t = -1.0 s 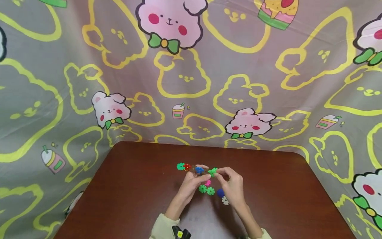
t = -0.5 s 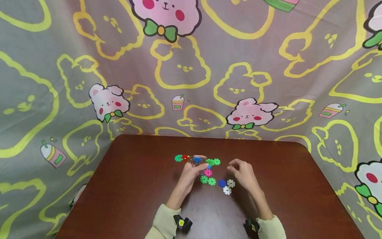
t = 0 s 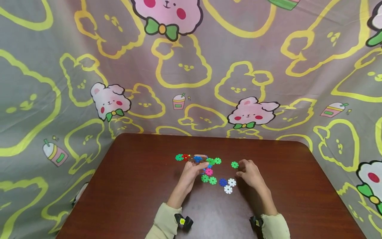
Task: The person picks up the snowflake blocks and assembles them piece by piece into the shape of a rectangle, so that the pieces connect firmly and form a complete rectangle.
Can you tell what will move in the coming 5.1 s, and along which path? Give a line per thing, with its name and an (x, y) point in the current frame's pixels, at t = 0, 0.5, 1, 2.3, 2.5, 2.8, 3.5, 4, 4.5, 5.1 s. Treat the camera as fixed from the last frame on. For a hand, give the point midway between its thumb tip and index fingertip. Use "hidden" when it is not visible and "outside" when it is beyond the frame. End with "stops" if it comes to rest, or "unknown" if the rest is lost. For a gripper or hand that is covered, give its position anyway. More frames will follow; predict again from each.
green snowflake block: (235, 165) (237, 177) (238, 174) (224, 168) (223, 168) (223, 168) stops
left hand: (207, 160) (207, 160) (208, 161) (212, 163) (212, 163) (213, 164) (213, 164) (213, 167) stops
right hand: (238, 169) (235, 174) (236, 175) (223, 166) stops

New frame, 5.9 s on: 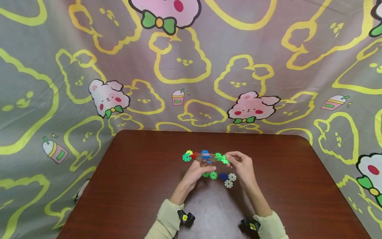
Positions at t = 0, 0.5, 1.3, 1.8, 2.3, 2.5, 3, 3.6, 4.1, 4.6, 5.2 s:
multicolored snowflake block assembly: (207, 158) (211, 159) (216, 186) (208, 179) (207, 176) (208, 177) (206, 174) (210, 178) stops
green snowflake block: (225, 159) (229, 158) (221, 166) (211, 158) (208, 156) (209, 156) (207, 155) (211, 158) stops
white snowflake block: (232, 177) (232, 177) (232, 177) (232, 177) (233, 179) (234, 180) (233, 170) (227, 155) (225, 156) (222, 157) (221, 159)
left hand: (215, 164) (207, 158) (220, 168) (210, 161) (206, 159) (207, 160) (205, 159) (209, 161) stops
right hand: (226, 156) (229, 154) (221, 161) (229, 174) (233, 177) (234, 179) (232, 173) (226, 156) (225, 155) (223, 157) (221, 158)

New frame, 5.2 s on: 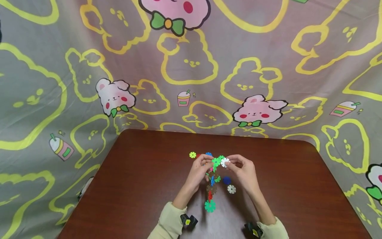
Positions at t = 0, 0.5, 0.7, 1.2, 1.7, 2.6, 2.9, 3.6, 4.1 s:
multicolored snowflake block assembly: (213, 181) (213, 183) (215, 183) (214, 183) (213, 184) (211, 182) (204, 179) (204, 179) (207, 181)
green snowflake block: (216, 162) (218, 163) (217, 163) (216, 163) (215, 165) (215, 162) (208, 159) (208, 160) (212, 161)
white snowflake block: (225, 162) (225, 164) (224, 164) (222, 165) (222, 166) (221, 163) (214, 160) (215, 160) (218, 162)
dark blue snowflake block: (227, 180) (227, 180) (227, 180) (227, 180) (227, 180) (227, 180) (227, 180) (227, 166) (227, 164)
left hand: (215, 162) (215, 163) (216, 163) (214, 164) (215, 164) (214, 164) (207, 160) (209, 156) (212, 159)
right hand: (225, 162) (224, 162) (224, 163) (223, 164) (221, 166) (220, 164) (223, 175) (227, 165) (228, 162)

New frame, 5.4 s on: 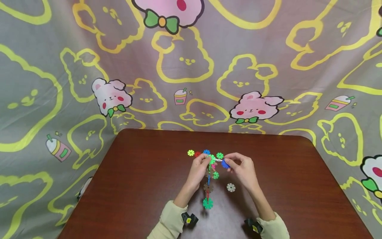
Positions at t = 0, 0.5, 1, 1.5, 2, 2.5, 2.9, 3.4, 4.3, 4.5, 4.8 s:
multicolored snowflake block assembly: (209, 180) (208, 182) (207, 179) (201, 177) (200, 176) (199, 176) (200, 177) stops
green snowflake block: (212, 159) (212, 160) (209, 158) (201, 157) (199, 155) (199, 156) (200, 156) (201, 157) stops
white snowflake block: (218, 160) (219, 162) (217, 159) (208, 155) (206, 155) (205, 155) (206, 156) (207, 157) stops
dark blue snowflake block: (225, 164) (224, 164) (222, 161) (214, 157) (211, 156) (211, 156) (213, 157) (214, 158) stops
green snowflake block: (215, 175) (215, 175) (215, 175) (215, 175) (214, 175) (218, 166) (225, 162) (224, 158) (222, 159) stops
right hand: (225, 159) (223, 159) (223, 157) (219, 164) (215, 176) (218, 168) (223, 162) (224, 159) (221, 160) stops

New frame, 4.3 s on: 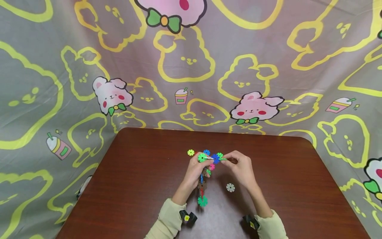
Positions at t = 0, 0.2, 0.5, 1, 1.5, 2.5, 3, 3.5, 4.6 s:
green snowflake block: (223, 159) (222, 159) (221, 160) (220, 159) (216, 156) (217, 157) (220, 159) (222, 160) (222, 161)
white snowflake block: (230, 187) (230, 187) (230, 187) (230, 187) (229, 187) (238, 160) (236, 161) (232, 162) (230, 164)
right hand: (222, 160) (221, 161) (221, 161) (220, 159) (230, 186) (240, 160) (236, 157) (231, 158) (229, 159)

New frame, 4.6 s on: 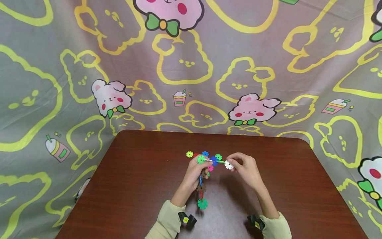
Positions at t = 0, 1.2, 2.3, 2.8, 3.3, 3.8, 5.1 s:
multicolored snowflake block assembly: (201, 181) (201, 182) (216, 181) (211, 183) (206, 182) stops
green snowflake block: (201, 159) (202, 161) (208, 174) (202, 179) (197, 181) stops
white snowflake block: (208, 160) (209, 161) (213, 170) (206, 174) (201, 176) stops
dark blue snowflake block: (214, 161) (215, 162) (218, 165) (210, 168) (204, 169) stops
green snowflake block: (221, 162) (221, 163) (222, 161) (213, 163) (207, 163) (204, 162) (202, 164)
white snowflake block: (229, 165) (228, 165) (227, 157) (216, 158) (209, 157) (206, 156) (205, 158)
pink snowflake block: (210, 169) (210, 169) (210, 169) (210, 169) (210, 169) (209, 168) (219, 164)
right hand: (228, 161) (226, 159) (228, 152) (217, 154) (213, 153) (209, 168) (217, 162)

